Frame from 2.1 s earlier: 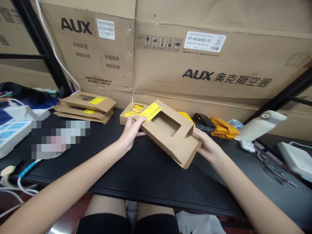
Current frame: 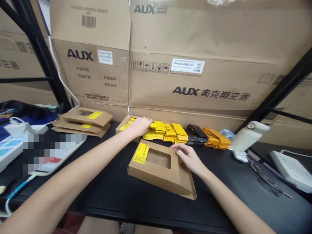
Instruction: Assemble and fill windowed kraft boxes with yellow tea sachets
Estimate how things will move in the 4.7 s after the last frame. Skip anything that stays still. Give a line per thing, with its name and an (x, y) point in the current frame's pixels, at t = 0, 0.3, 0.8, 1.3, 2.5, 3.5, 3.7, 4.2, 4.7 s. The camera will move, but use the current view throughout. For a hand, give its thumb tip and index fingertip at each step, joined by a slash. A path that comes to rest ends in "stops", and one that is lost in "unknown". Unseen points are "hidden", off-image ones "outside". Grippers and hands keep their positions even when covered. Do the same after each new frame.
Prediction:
windowed kraft box with yellow label: (160, 166) (160, 168) (160, 168) (154, 160) (154, 158) (159, 162) (161, 166) (166, 159) (170, 152)
yellow tea sachet: (152, 124) (149, 115) (172, 143) (187, 143) (165, 154) (162, 156) (164, 162) (170, 153) hidden
left hand: (147, 126)/(150, 125) (149, 120)/(148, 117) (167, 144)/(169, 139) (155, 145)/(155, 140) (155, 145)/(157, 141) (164, 143)/(163, 142) (162, 139)/(162, 141) (157, 135)/(156, 133) (159, 136)/(157, 129)
right hand: (175, 151)/(171, 149) (173, 149)/(172, 144) (178, 144)/(178, 140) (189, 137)/(191, 137) (172, 156)/(170, 154) (173, 153)/(169, 149) (171, 167)/(164, 158) (171, 152)/(165, 144) (177, 149)/(174, 144)

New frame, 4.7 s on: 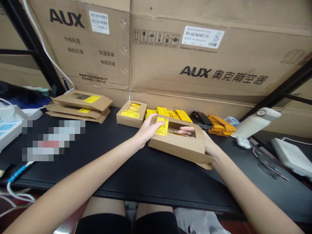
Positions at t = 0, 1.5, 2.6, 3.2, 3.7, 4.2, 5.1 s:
left hand: (164, 121)/(162, 114) (163, 121)/(160, 114) (163, 122)/(160, 118) (161, 123)/(159, 119) (161, 123)/(159, 120) stops
right hand: (184, 135)/(181, 129) (180, 133)/(182, 135) (182, 132)/(181, 133) (180, 134)/(181, 136) (181, 134)/(181, 135) (181, 134)/(180, 135) (180, 136)/(181, 137)

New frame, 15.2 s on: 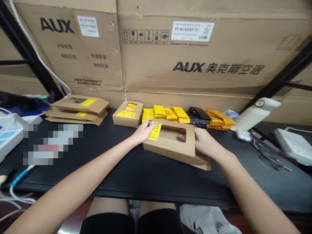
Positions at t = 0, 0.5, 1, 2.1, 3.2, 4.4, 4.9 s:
right hand: (180, 135)/(175, 131) (179, 135)/(175, 129) (177, 128)/(173, 125) (176, 131)/(173, 127) (176, 133)/(173, 127) (176, 136)/(174, 132) (176, 136)/(174, 132)

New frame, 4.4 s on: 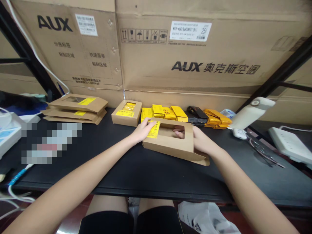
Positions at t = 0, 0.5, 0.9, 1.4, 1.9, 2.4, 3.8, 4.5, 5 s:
right hand: (174, 134)/(173, 131) (174, 134)/(173, 130) (174, 134)/(173, 131) (174, 135)/(173, 131) (174, 135)/(173, 133) (174, 133)/(171, 129) (174, 131)/(168, 129) (173, 137)/(168, 139) (173, 137)/(169, 139)

